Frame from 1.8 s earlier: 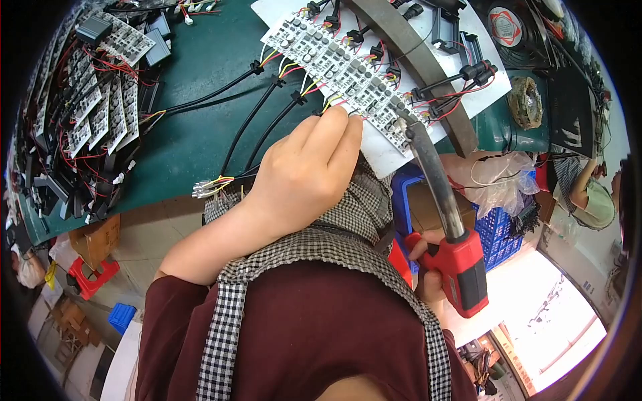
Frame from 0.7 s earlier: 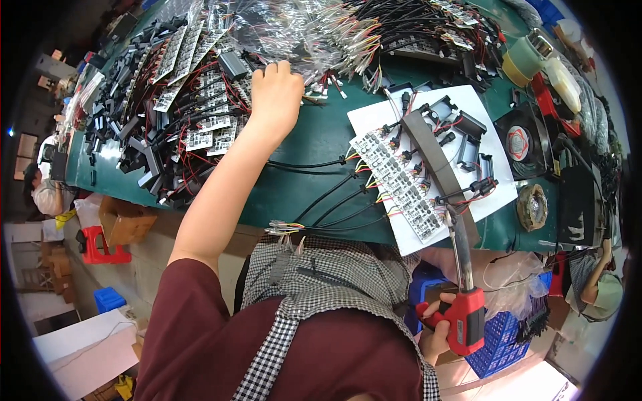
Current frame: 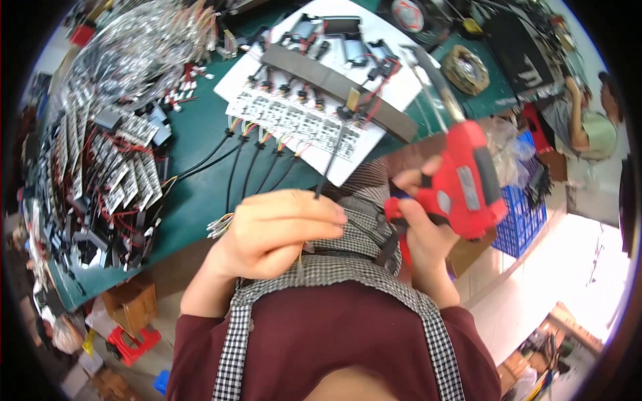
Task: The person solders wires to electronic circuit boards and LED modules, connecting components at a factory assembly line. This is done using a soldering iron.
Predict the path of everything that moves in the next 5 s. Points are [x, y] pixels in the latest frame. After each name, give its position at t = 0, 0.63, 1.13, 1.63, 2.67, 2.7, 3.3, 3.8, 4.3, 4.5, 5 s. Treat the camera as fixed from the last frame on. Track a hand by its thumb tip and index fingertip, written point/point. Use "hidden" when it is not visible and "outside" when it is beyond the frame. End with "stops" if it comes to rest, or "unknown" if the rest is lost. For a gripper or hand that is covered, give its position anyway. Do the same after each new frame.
red soldering gun: [463, 165] [468, 145] [447, 160] [441, 153] [420, 167] [420, 167] [467, 214] [446, 224] stops
black cable with colored wire ends: [319, 190] [351, 215] [346, 228] [347, 235] [327, 222] [326, 222] [252, 199] stops
left hand: [297, 233]/[333, 226] [323, 247]/[335, 243] [355, 211]/[354, 181] [350, 209]/[358, 190] [348, 219]/[354, 206] [347, 221]/[352, 208] [305, 173]/[313, 155] [313, 176]/[315, 155] stops
right hand: [397, 198]/[427, 163] [394, 172]/[433, 135] [366, 201]/[391, 161] [375, 191]/[391, 152] [362, 203]/[441, 125] [360, 205]/[442, 125] [443, 257]/[436, 207] [416, 259]/[417, 232] [413, 258]/[427, 217] [412, 258]/[423, 221] [413, 253]/[424, 221]

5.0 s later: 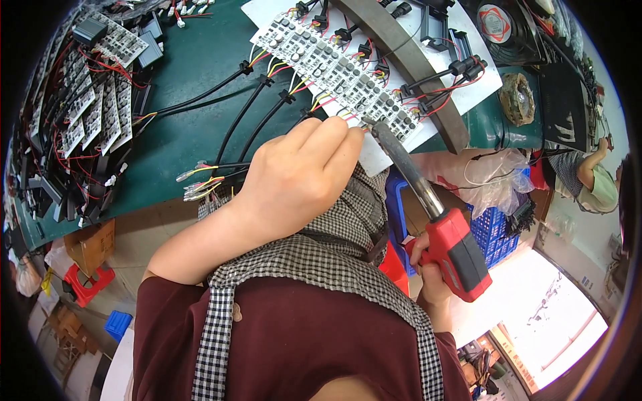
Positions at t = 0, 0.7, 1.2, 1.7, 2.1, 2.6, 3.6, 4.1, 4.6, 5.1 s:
red soldering gun: [450, 239] [465, 250] [445, 245] [447, 249] [442, 245] [458, 259] [441, 248] [447, 255] [458, 258] [442, 251]
black cable with colored wire ends: [251, 163] [251, 165] [250, 169] [250, 169] [250, 170] [250, 170] [258, 175] [257, 176] [257, 172] [260, 176]
left hand: [339, 146]/[356, 130] [336, 147]/[357, 129] [335, 154]/[356, 129] [334, 154]/[355, 130] [336, 156]/[356, 129] [337, 155]/[352, 133] [346, 152]/[350, 140] [341, 158]/[362, 132] [342, 155]/[366, 134] [341, 164]/[363, 133]
right hand: [407, 257]/[427, 228] [428, 279]/[443, 223] [403, 266]/[427, 230] [400, 270]/[419, 238] [399, 267]/[423, 234] [418, 275]/[421, 252] [397, 270]/[422, 237] [399, 278]/[421, 240] [414, 275]/[418, 248] [401, 268]/[420, 240]

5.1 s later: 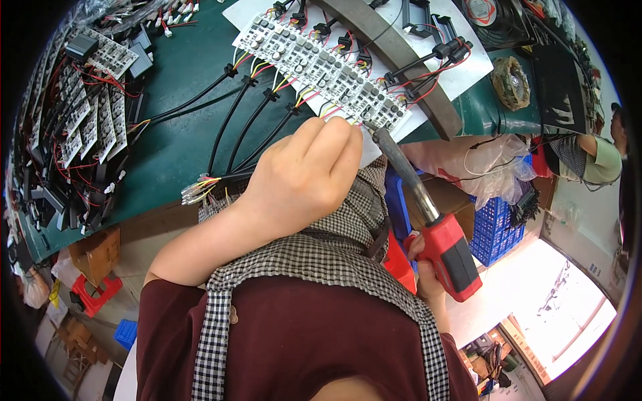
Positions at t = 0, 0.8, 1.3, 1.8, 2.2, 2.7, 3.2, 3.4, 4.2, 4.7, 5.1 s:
red soldering gun: [444, 243] [463, 251] [476, 240] [479, 241] [479, 235] [479, 241] [489, 252] [496, 208] [474, 200] [475, 199] [470, 193]
black cable with colored wire ends: [251, 174] [261, 170] [267, 167] [241, 165] [251, 158] stops
right hand: [404, 262]/[421, 233] [415, 278]/[425, 233] [450, 260]/[446, 227] [456, 262]/[461, 218] [459, 257]/[454, 219] [457, 265]/[457, 223] [461, 262]/[469, 226] [415, 223]/[459, 191] [394, 215]/[438, 180] [392, 218]/[430, 184] [386, 221]/[426, 179]

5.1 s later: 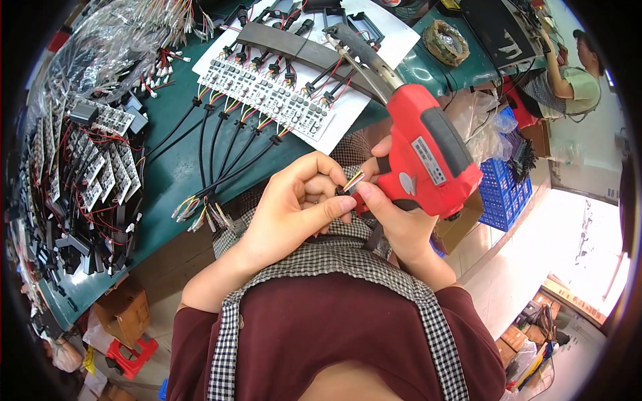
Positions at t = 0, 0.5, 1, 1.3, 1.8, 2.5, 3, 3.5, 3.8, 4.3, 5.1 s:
red soldering gun: [423, 140] [426, 140] [425, 144] [429, 147] [447, 150] [439, 206] [434, 204] [439, 208] [437, 212] [437, 211] [445, 128]
black cable with colored wire ends: [332, 197] [330, 202] [319, 208] [316, 200] [257, 237] [230, 179] stops
left hand: [352, 199]/[341, 185] [345, 196]/[343, 189] [347, 197]/[342, 185] [344, 190]/[341, 188] [287, 239]/[272, 219] [294, 154]/[295, 140] [298, 148]/[297, 139] [297, 149]/[295, 144] [295, 152]/[295, 148] stops
right hand: [360, 190]/[380, 144] [366, 186]/[387, 144] [363, 186]/[378, 146] [361, 189]/[373, 149] [369, 195]/[392, 154] [411, 242]/[402, 210] [416, 235]/[402, 215] [399, 238]/[403, 223] [402, 248]/[410, 213] [400, 249]/[406, 215] [443, 153]/[419, 113]

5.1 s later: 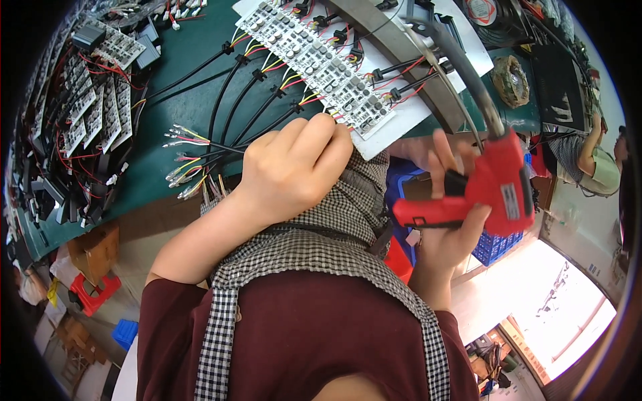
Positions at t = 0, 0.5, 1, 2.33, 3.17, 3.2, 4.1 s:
red soldering gun: [495, 175] [470, 148] [460, 258] [450, 253] [491, 156] [489, 150] [458, 145]
left hand: [329, 144]/[335, 137] [326, 145]/[343, 130] [338, 138]/[340, 130] [326, 142]/[344, 127] [334, 144]/[340, 129] stops
right hand: [487, 204]/[470, 145] [464, 185]/[455, 117] [414, 268]/[425, 241] [419, 279]/[411, 248] [499, 197]/[469, 125] [504, 189]/[471, 113] [473, 194]/[438, 102]

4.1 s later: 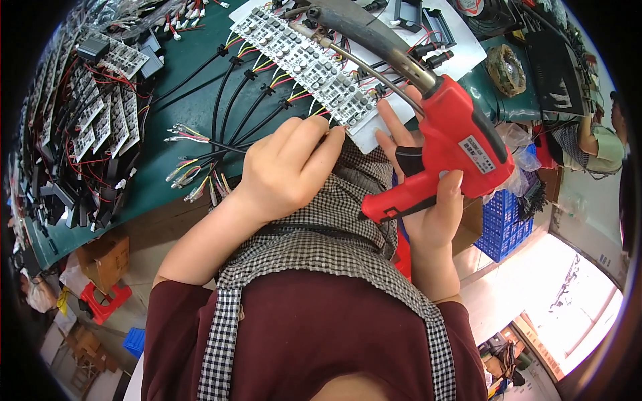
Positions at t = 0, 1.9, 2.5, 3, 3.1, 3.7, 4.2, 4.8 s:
red soldering gun: [453, 132] [441, 246] [468, 244] [468, 242] [468, 243] [454, 246] [461, 240] [457, 241]
black cable with colored wire ends: [245, 152] [245, 153] [242, 153] [249, 152] [252, 153] [258, 163] [263, 165] [270, 164]
left hand: [321, 141]/[336, 127] [325, 146]/[339, 128] [324, 144]/[336, 129] [334, 140]/[338, 131] [335, 141]/[339, 132] [346, 138]/[340, 133] [350, 139]/[346, 132] [354, 134]/[348, 134]
right hand: [470, 177]/[432, 93] [396, 278]/[425, 230] [453, 275]/[429, 225] [453, 274]/[429, 225] [453, 275]/[429, 226] [436, 276]/[422, 230] [444, 272]/[421, 239] [437, 273]/[423, 235]

